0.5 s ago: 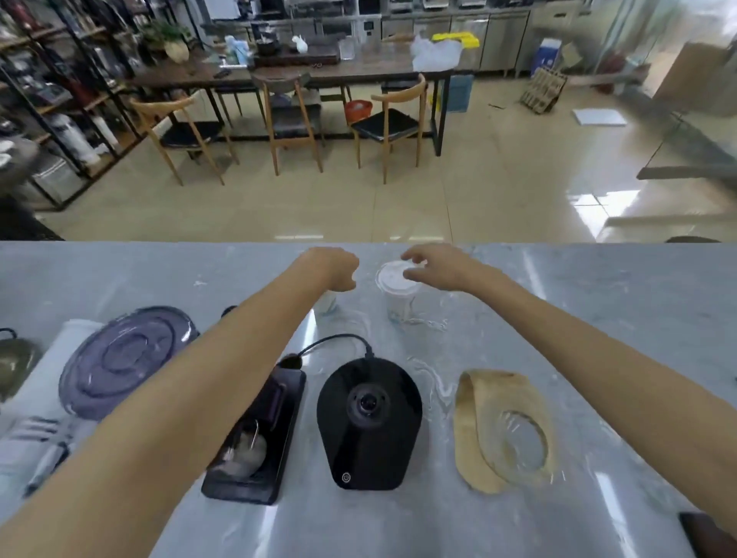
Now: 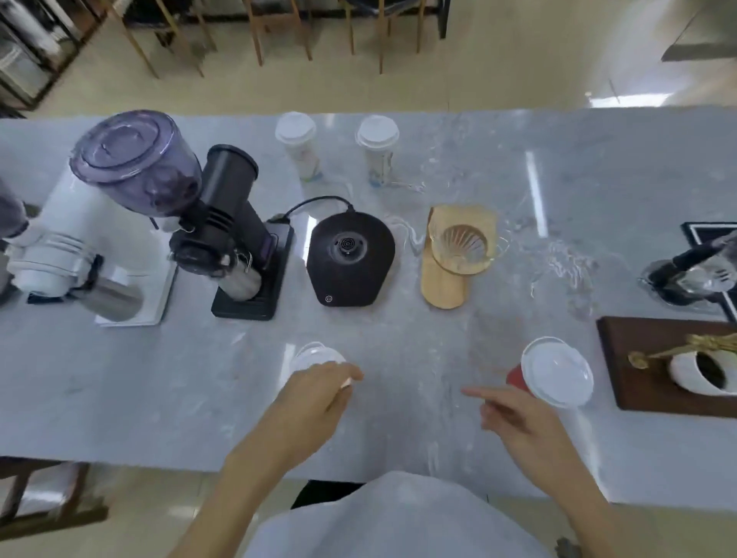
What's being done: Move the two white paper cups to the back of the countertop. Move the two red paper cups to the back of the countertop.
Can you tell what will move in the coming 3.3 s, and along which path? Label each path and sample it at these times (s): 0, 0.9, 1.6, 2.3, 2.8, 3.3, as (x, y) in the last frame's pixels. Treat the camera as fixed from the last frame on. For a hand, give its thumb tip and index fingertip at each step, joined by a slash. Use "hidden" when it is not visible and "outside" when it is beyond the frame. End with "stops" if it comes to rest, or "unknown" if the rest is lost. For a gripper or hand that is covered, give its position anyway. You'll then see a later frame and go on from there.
red paper cup with white lid: (317, 366) (323, 366) (413, 203) (468, 134) (454, 155) (455, 158)
red paper cup with white lid: (548, 374) (525, 376) (651, 239) (560, 137) (554, 153) (555, 157)
left hand: (345, 381)/(361, 377) (359, 389)/(333, 347) (430, 171)/(418, 124) (482, 137)/(468, 111) (471, 150)/(451, 125) (477, 150)/(452, 120)
right hand: (486, 412)/(465, 399) (512, 380)/(525, 335) (607, 227)/(628, 154) (535, 138)/(547, 111) (541, 153)/(546, 128) (529, 153)/(555, 116)

